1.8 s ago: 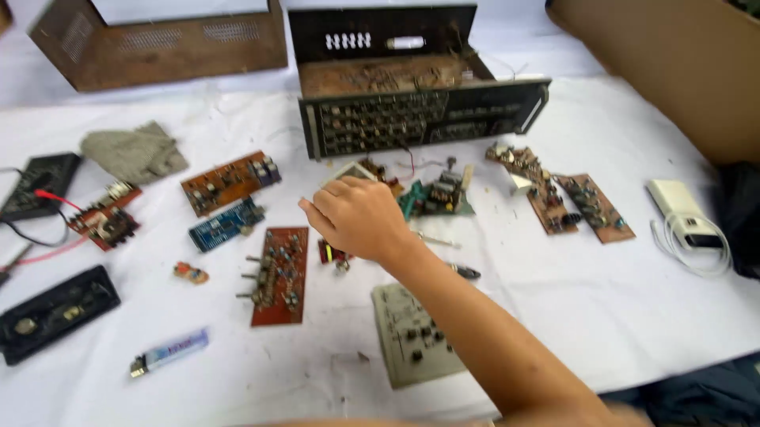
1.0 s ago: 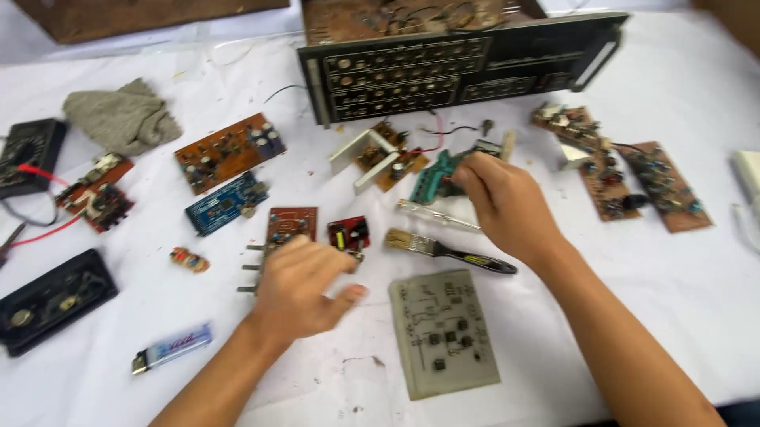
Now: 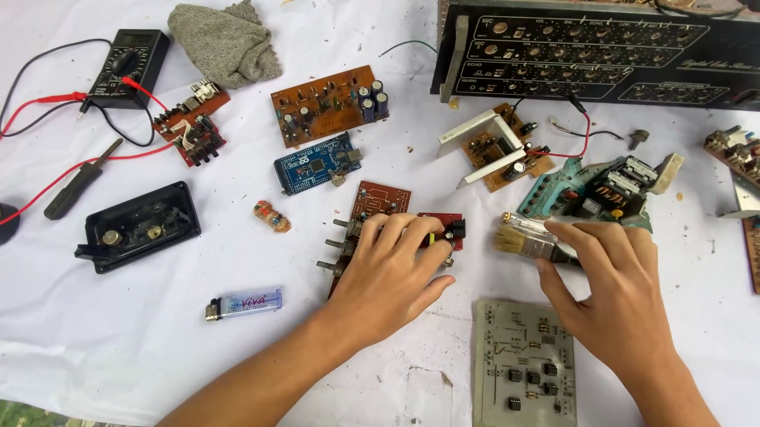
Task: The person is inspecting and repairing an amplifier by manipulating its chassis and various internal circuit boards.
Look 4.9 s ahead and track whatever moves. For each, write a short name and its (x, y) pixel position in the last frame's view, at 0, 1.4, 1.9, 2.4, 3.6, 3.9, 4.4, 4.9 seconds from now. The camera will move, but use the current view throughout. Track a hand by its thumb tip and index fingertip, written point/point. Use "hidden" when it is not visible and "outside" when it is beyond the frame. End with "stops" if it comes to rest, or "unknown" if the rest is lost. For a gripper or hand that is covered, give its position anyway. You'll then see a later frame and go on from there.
small metal potentiometer: (448, 262) (495, 323) (466, 306) (475, 291) (485, 302) (486, 299) (493, 298) (487, 290)
left hand: (449, 279)/(439, 249) (482, 322)/(474, 313) (453, 295)/(447, 283) (456, 285)/(453, 279) (493, 319)/(478, 288) (488, 312)/(484, 287) (489, 309)/(481, 277) (481, 300)/(472, 287)
right hand: (540, 261)/(546, 228) (515, 328)/(514, 324) (467, 349)/(512, 333) (497, 283)/(492, 281) (495, 306)/(494, 300) (490, 308)/(492, 300) (495, 311)/(510, 313) (495, 306)/(506, 303)

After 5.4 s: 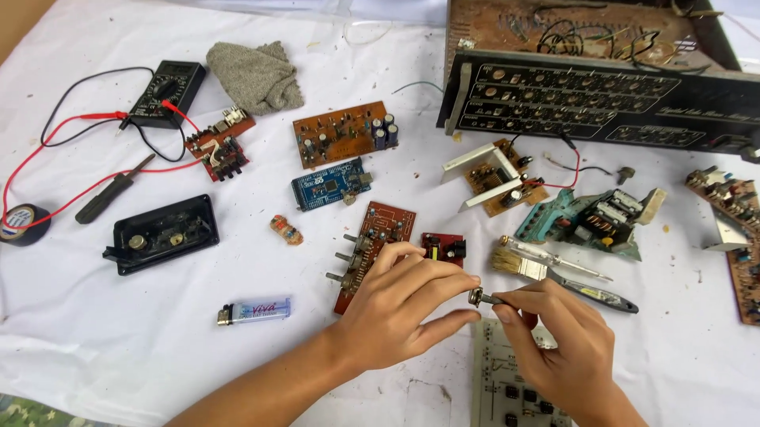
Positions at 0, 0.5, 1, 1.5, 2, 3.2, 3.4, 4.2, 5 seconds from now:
small metal potentiometer: (479, 297) (477, 302) (480, 305) (480, 306) (478, 314) (478, 321) (478, 321) (479, 331) (483, 336)
left hand: (480, 315)/(474, 281) (475, 313)/(467, 286) (480, 318)/(472, 290) (482, 315)/(476, 289) (481, 325)/(471, 298) (481, 330)/(474, 305) (480, 327)/(475, 306) (488, 350)/(476, 320) (480, 326)/(465, 346)
right hand: (502, 305)/(503, 307) (507, 301)/(499, 299) (507, 304)/(508, 305) (508, 313)/(511, 307) (502, 319)/(506, 313) (502, 322)/(506, 315) (505, 321)/(505, 315) (503, 332)/(499, 330) (502, 342)/(506, 337)

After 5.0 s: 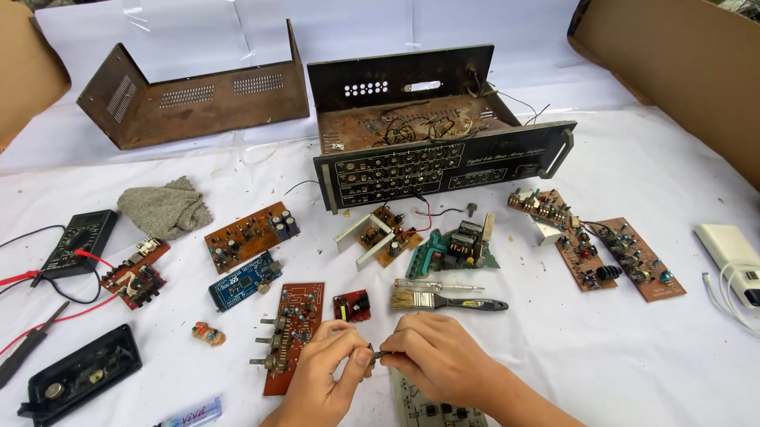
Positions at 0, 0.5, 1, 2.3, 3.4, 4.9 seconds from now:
small metal potentiometer: (373, 355) (370, 351) (374, 350) (374, 349) (370, 346) (371, 335)
left hand: (364, 346)/(368, 371) (368, 348)/(363, 358) (380, 357)/(375, 335) (376, 362)/(368, 345) (348, 343)/(357, 366) (364, 344)/(356, 307)
right hand: (385, 354)/(390, 350) (381, 349)/(393, 345) (387, 344)/(401, 342) (392, 350)/(395, 348) (388, 349)/(387, 337) (382, 338)/(374, 326)

